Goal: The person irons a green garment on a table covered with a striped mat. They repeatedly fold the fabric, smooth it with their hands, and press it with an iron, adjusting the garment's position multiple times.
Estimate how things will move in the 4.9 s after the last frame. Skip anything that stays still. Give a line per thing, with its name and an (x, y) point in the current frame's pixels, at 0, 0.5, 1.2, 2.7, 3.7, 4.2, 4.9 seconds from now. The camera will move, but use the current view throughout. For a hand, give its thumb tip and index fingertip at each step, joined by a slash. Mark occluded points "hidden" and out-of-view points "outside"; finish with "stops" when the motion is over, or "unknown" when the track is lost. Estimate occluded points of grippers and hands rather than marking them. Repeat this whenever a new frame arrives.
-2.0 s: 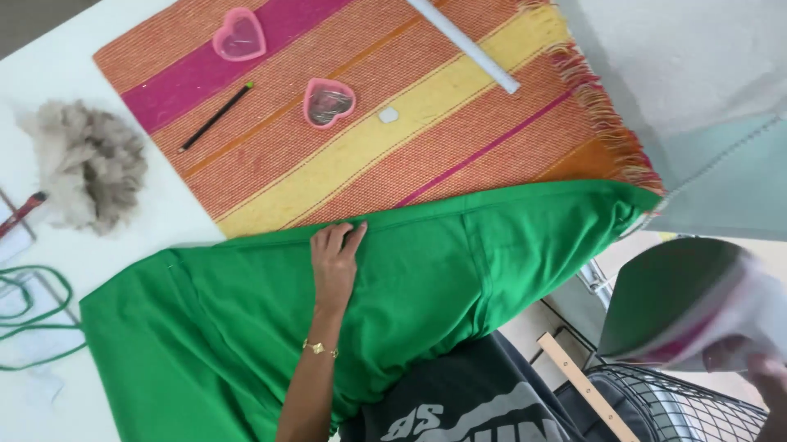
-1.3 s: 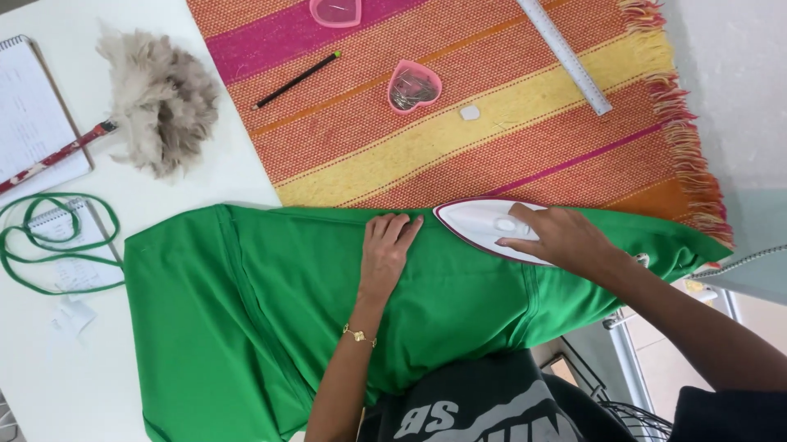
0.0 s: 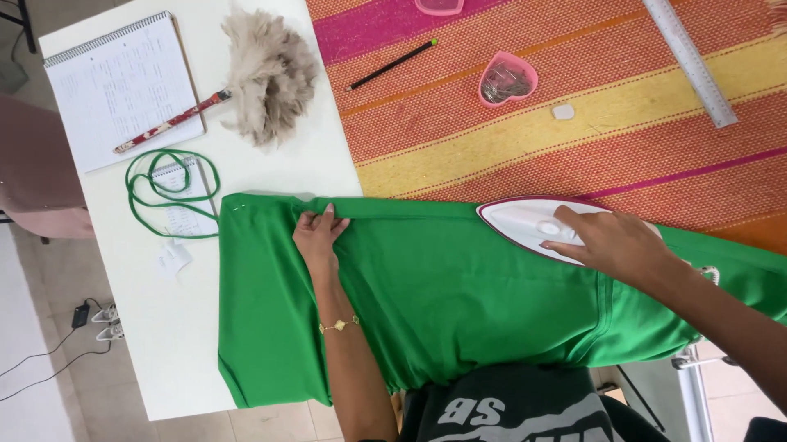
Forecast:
white and magenta iron: (553, 231) (552, 231) (514, 223) (522, 226) (554, 233) (450, 214) (491, 194)
left hand: (328, 207)/(319, 222) (289, 197)/(288, 215) (294, 201)/(286, 208) (293, 199)/(288, 205) (293, 197)/(287, 203) (293, 204)/(284, 210) (294, 206)/(274, 206)
right hand: (549, 249)/(561, 218) (548, 249)/(558, 218) (506, 236)/(518, 217) (507, 238)/(519, 214) (545, 250)/(554, 223) (429, 229)/(440, 206) (466, 201)/(483, 178)

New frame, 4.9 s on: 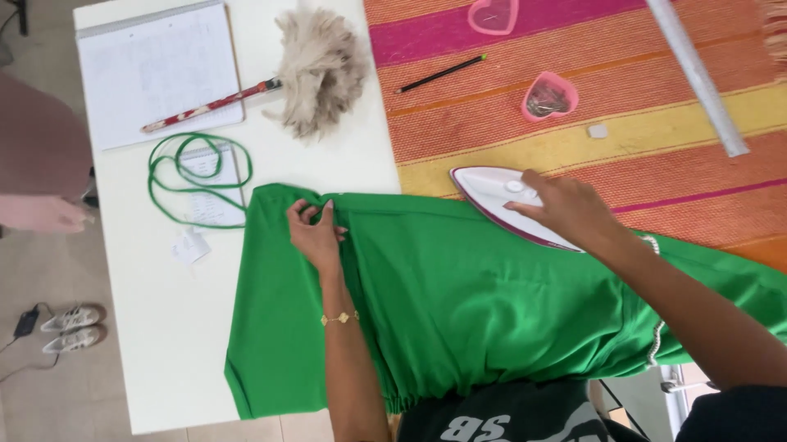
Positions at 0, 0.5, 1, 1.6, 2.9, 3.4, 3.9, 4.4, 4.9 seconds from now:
white and magenta iron: (523, 206) outside outside outside stops
green garment: (461, 301) (423, 301) (423, 301) (423, 301) (473, 302) (481, 340) (573, 355) (537, 299) (540, 281)
left hand: (328, 204)/(306, 203) (346, 203)/(327, 187) (574, 243)/(590, 230) (584, 241)/(600, 227) (307, 208)/(307, 187) (303, 269)/(315, 260) (315, 314)/(292, 314) (356, 185)/(348, 181) (509, 206)/(511, 178)
right hand: (512, 207)/(527, 187) outside outside (727, 368)/(734, 373) (514, 226)/(530, 210) (656, 356)/(656, 333) outside (688, 246)/(687, 238) (601, 225)/(615, 201)

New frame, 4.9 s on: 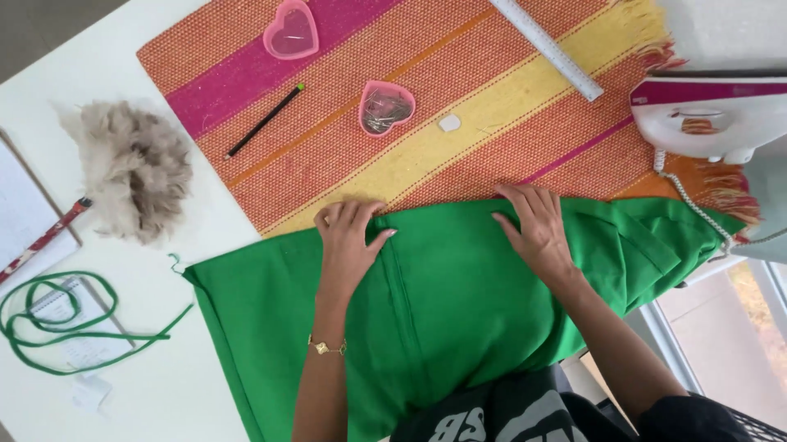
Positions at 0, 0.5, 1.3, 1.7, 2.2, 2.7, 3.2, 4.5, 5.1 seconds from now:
white and magenta iron: (711, 117) (711, 117) (711, 117) (711, 117) (711, 117) (713, 90) (492, 238) (446, 229) (507, 195)
green garment: (449, 301) (452, 315) (455, 323) (447, 319) stops
left hand: (394, 233)/(383, 204) (388, 251)/(393, 245) (383, 257)/(395, 246) (383, 260)/(399, 245) (376, 265)/(396, 247) (379, 266)/(394, 246) (376, 267)/(389, 253) (362, 274)/(370, 275) (364, 270)/(385, 253)
right hand: (494, 216)/(496, 189) (519, 216)/(514, 220) (527, 224)/(513, 228) (529, 225)/(512, 227) (680, 169)/(753, 153) (731, 135)/(751, 136) (488, 257)/(502, 235) (435, 249)/(445, 222) (497, 212)/(510, 182)

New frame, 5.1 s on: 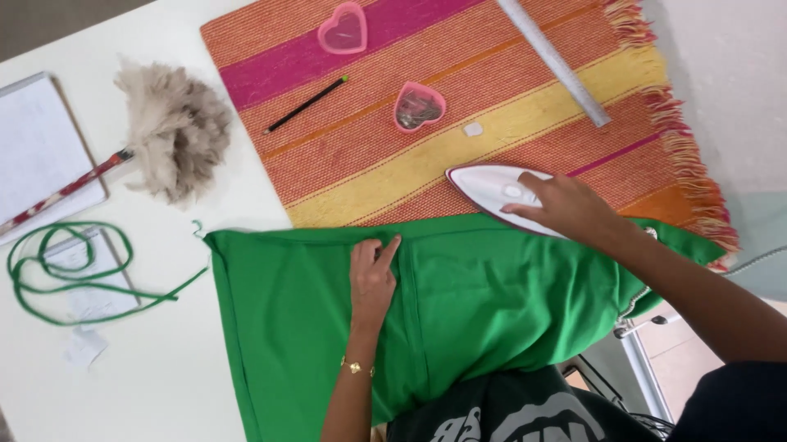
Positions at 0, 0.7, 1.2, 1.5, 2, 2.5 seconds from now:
white and magenta iron: (516, 200) (448, 227) (435, 228) (434, 225) (531, 210) (716, 104)
green garment: (437, 313) (437, 313) (440, 308) (441, 311) (437, 313) (413, 303)
left hand: (376, 255)/(399, 240) (355, 266)/(370, 243) (208, 249)/(198, 237) (221, 240)/(207, 233) (216, 242)/(206, 235) (208, 248)/(195, 241)
right hand: (508, 210)/(521, 187) (439, 239)/(445, 217) (432, 242)/(437, 216) (431, 241)/(436, 213) (530, 216)/(536, 191) (695, 135)/(715, 120)

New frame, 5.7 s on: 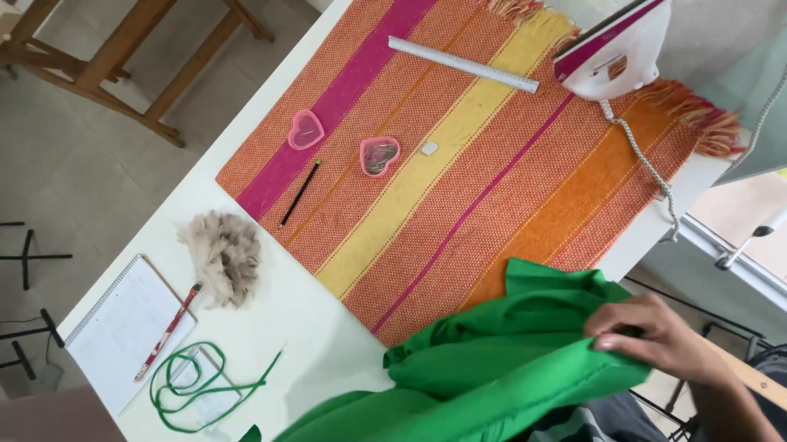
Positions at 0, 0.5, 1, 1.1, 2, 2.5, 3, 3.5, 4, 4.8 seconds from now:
green garment: (492, 374) (459, 301) (444, 296) (442, 293) (447, 297) (447, 293) (435, 287) (440, 289) (443, 290) (451, 294)
left hand: (198, 351)/(190, 348) (360, 207)/(348, 222) (361, 199)/(362, 194) (360, 198)/(362, 191) (348, 212)/(351, 202) (351, 202)/(350, 190) (354, 204)/(357, 191) (364, 201)/(354, 190) (356, 197)/(351, 190) (358, 205)/(356, 206)
right hand: (595, 343)/(587, 339) (608, 259)/(610, 263) (470, 234)/(468, 224) (458, 225)/(458, 212) (462, 231)/(461, 221) (376, 190)/(371, 172) (373, 198)/(371, 194) (372, 193)/(375, 186) (371, 200)/(375, 189) (415, 219)/(414, 219)

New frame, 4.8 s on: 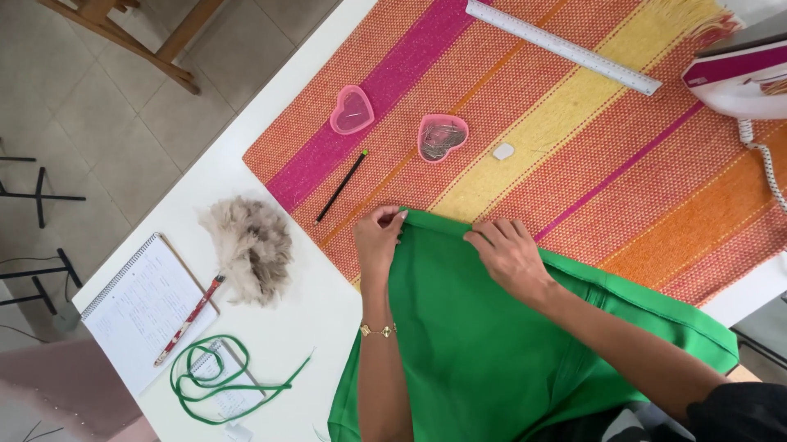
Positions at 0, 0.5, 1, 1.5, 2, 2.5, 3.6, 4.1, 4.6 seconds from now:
white and magenta iron: (740, 81) (740, 81) (740, 81) (740, 81) (763, 67) (645, 222) (581, 276) (591, 273) (573, 267)
green garment: (510, 338) (507, 341) (504, 339) (496, 337) (498, 341) (498, 343) (490, 349) stops
right hand: (475, 242)/(473, 241) (507, 254)/(491, 244) (582, 258)/(572, 254) (602, 285)/(582, 275) outside (673, 250)/(678, 216) (567, 292)/(587, 279) (581, 291)/(597, 271) (562, 282)/(580, 269)

